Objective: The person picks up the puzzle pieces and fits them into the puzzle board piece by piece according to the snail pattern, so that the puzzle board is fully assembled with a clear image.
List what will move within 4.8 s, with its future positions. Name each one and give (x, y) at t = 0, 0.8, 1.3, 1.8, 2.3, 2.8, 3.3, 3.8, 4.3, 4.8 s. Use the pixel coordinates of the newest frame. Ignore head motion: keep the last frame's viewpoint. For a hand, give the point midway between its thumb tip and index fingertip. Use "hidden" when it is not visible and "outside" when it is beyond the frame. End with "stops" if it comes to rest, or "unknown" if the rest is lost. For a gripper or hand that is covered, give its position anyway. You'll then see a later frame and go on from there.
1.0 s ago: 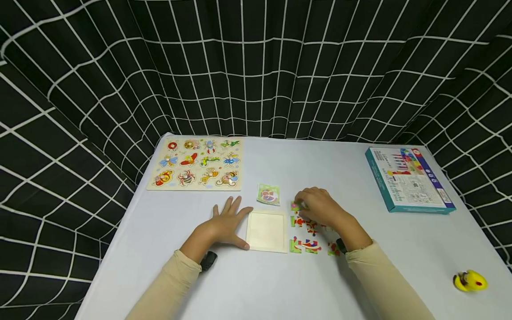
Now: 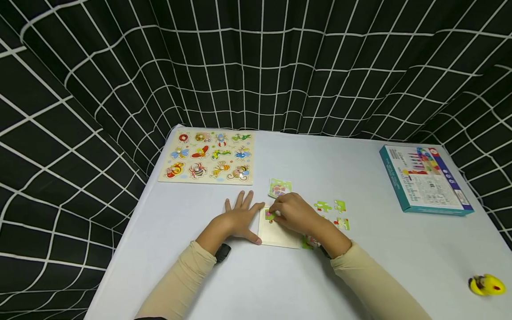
green edge puzzle piece: (322, 206) (322, 206) (322, 206) (309, 206) (280, 214) stops
right hand: (277, 217) (285, 212) (329, 208) (315, 208) (286, 217) (286, 217) (285, 216) (310, 209) (348, 208) (347, 206)

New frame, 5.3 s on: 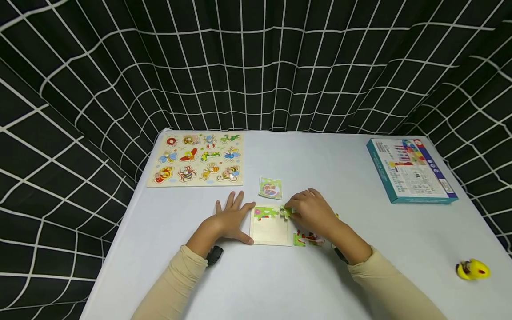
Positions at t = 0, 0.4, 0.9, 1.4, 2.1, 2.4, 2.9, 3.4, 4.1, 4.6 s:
green and red edge puzzle piece: hidden hidden hidden (300, 214) (297, 213) (274, 219) (260, 222) stops
right hand: (295, 213) (288, 216) (290, 216) (309, 213) (303, 215) (281, 222) (267, 224) (266, 225) (314, 218) (320, 222)

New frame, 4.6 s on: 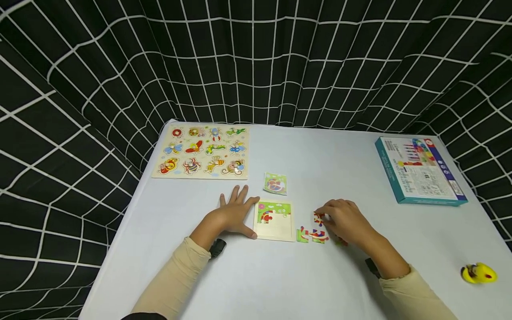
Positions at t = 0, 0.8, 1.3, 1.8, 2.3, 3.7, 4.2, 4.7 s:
red multicolored center puzzle piece: (319, 219) (275, 220) stops
green and white puzzle piece with red tab: (337, 216) (337, 216) (337, 216) (337, 216) (336, 213) (289, 220) stops
right hand: (324, 219) (282, 222) (280, 221) (289, 221) (339, 215) (298, 223) (292, 224) (292, 223)

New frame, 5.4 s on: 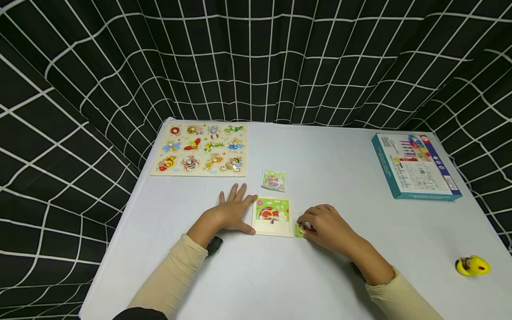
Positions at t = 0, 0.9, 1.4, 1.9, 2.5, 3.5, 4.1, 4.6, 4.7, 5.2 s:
green corner puzzle piece with striped tab: (300, 230) (289, 226) (266, 225) (262, 225) stops
red and purple striped puzzle piece: (317, 230) (317, 230) (317, 230) (317, 230) (317, 230) hidden (315, 231) (313, 230) (306, 228) (272, 226)
right hand: (306, 229) (295, 228) (270, 228) (269, 228) (268, 227) (303, 232) (317, 233) (317, 231) (311, 230) (279, 229)

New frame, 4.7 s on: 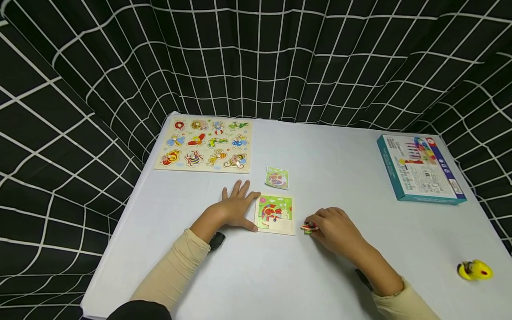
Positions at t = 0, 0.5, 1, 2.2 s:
red and purple striped puzzle piece: (310, 228) (276, 224) stops
right hand: (315, 229) (282, 227) (279, 225) (346, 238)

